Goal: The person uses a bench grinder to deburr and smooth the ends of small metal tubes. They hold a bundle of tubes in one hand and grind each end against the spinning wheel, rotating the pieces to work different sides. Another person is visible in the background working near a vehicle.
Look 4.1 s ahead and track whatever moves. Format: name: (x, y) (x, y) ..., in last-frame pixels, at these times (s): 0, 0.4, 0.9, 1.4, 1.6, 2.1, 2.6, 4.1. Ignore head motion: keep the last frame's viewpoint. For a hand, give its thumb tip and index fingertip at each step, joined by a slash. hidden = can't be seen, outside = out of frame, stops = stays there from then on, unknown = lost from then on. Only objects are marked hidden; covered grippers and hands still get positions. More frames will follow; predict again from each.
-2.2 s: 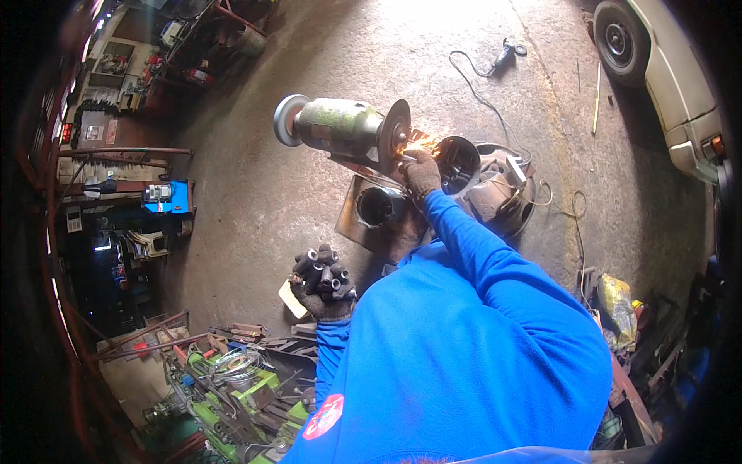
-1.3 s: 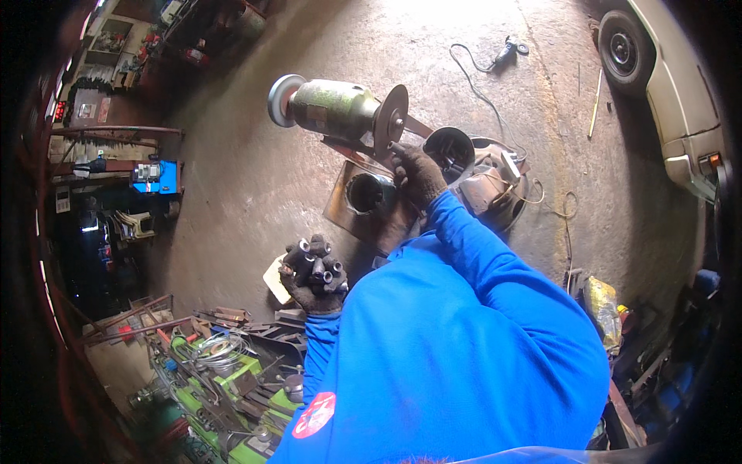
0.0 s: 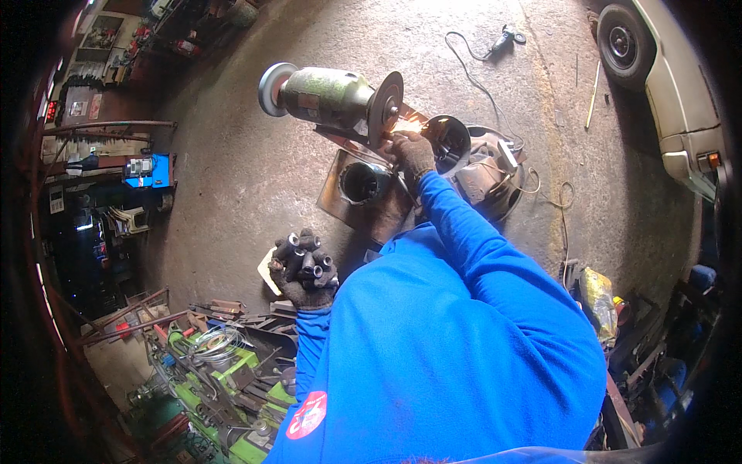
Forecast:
left hand: (273, 265)/(289, 241) (274, 264)/(295, 239) (276, 263)/(300, 237) (276, 263)/(299, 234) (271, 263)/(291, 238) (276, 263)/(295, 235) (277, 251)/(309, 234) (269, 257)/(293, 230)
right hand: (394, 139)/(390, 134) (392, 141)/(389, 133) (393, 138)/(389, 133) (391, 146)/(386, 137) (390, 148)/(387, 136) (393, 138)/(390, 130) (395, 155)/(390, 141) (399, 152)/(397, 143)

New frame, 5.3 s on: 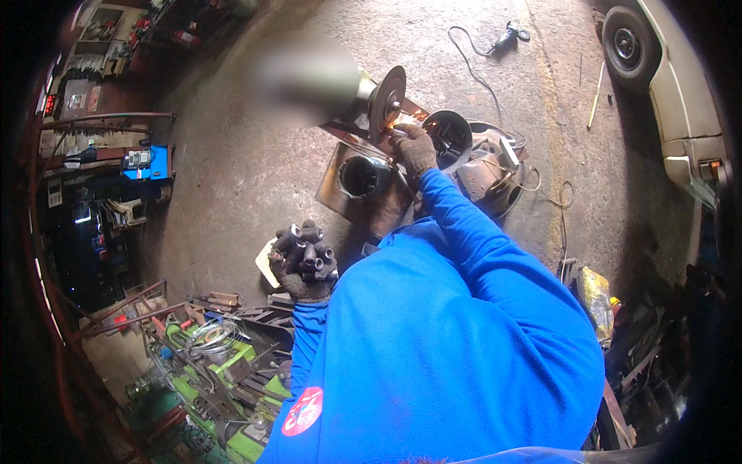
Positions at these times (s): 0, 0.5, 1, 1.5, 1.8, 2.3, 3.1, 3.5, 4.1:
bundle of short metal tubes: (308, 252) (309, 252) (310, 253) (311, 253) (311, 253) (312, 259) (302, 260) (289, 257) (297, 256)
single short metal tube: (397, 133) (394, 132) (392, 135) (392, 133) (393, 132) (400, 140) (401, 166) (407, 144) (396, 134)
left hand: (268, 251)/(289, 226) (268, 251)/(298, 228) (269, 254)/(292, 228) (271, 250)/(298, 228) (268, 253)/(297, 227) (273, 260)/(299, 234) (266, 253)/(297, 241) (251, 257)/(272, 235) (257, 264)/(280, 228)
right hand: (394, 139)/(393, 128) (394, 138)/(393, 127) (393, 139)/(389, 133) (392, 140)/(391, 128) (393, 140)/(392, 128) (403, 149)/(397, 137) (396, 189)/(396, 165) (410, 158)/(402, 141) (401, 134)/(397, 132)

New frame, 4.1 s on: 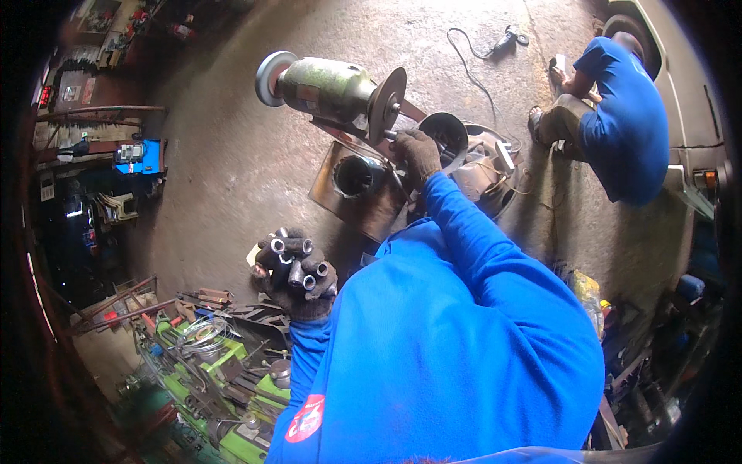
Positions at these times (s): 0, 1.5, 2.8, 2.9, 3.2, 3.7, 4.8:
right hand: (399, 137)/(395, 134) (393, 136)/(388, 134) (391, 144)/(389, 134) (391, 145)/(387, 137) (392, 140)/(386, 132) (394, 139)/(391, 126) (396, 158)/(393, 143)

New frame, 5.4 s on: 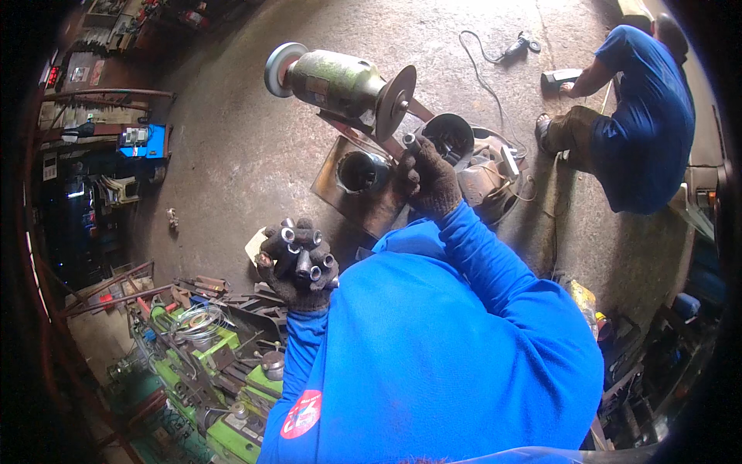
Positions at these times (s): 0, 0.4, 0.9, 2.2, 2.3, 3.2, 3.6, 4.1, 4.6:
single short metal tube: (410, 142) (405, 135) (398, 131) (397, 130) (396, 131) (400, 138) (409, 141) (408, 143) (407, 136)
left hand: (257, 259)/(279, 222) (263, 256)/(290, 222) (263, 258)/(278, 227) (269, 252)/(279, 232) (270, 247)/(282, 228) (257, 256)/(280, 227) stops
right hand: (419, 158)/(408, 145) (414, 137)/(405, 128) (400, 137)/(399, 126) (401, 136)/(397, 126) (398, 138)/(396, 129) (408, 148)/(400, 129) (407, 167)/(401, 140) (414, 160)/(408, 141) (411, 143)/(406, 133)

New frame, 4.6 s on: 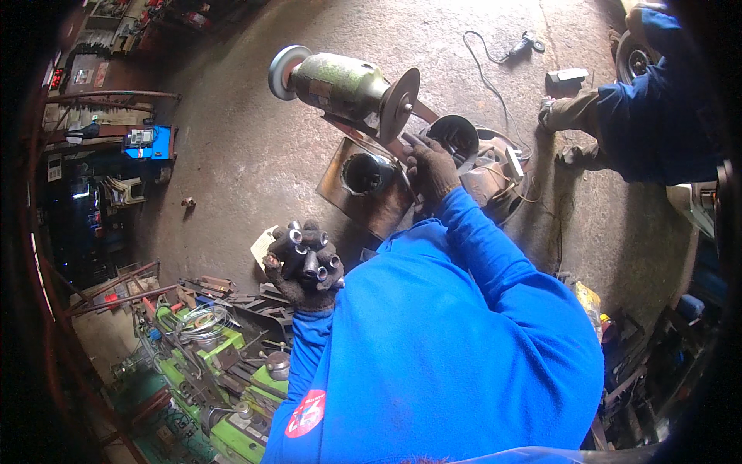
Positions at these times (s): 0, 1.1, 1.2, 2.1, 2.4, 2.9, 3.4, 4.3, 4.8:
right hand: (415, 145)/(410, 136) (407, 135)/(403, 134) (404, 137)/(402, 134) (406, 135)/(402, 136) (402, 140)/(402, 136) (404, 135)/(402, 131) (413, 134)/(405, 125) (419, 146)/(411, 131) (408, 138)/(406, 130)

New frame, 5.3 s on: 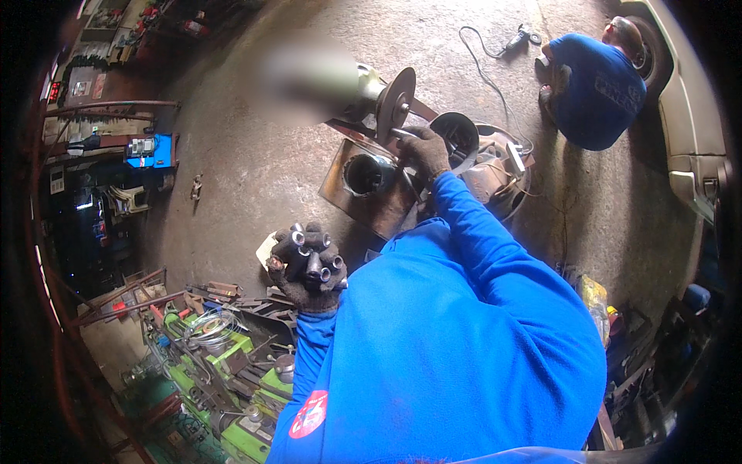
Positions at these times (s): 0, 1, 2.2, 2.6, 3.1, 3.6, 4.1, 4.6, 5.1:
single short metal tube: (402, 133) (400, 133) (401, 133) (401, 132) (399, 136) (403, 132) (399, 133) (416, 145) (419, 152)
left hand: (273, 261)/(288, 234) (289, 254)/(303, 244) (274, 262)/(290, 233) (275, 263)/(288, 234) (278, 262)/(291, 234) (277, 265)/(293, 235) (269, 263)/(293, 233) (269, 270)/(298, 236) (280, 266)/(294, 240)
right hand: (405, 139)/(402, 130) (401, 135)/(398, 132) (401, 136)/(402, 130) (400, 136)/(401, 129) (403, 135)/(399, 132) (402, 133)/(402, 129) (400, 140)/(397, 130) (408, 172)/(404, 164) (410, 183)/(404, 173)

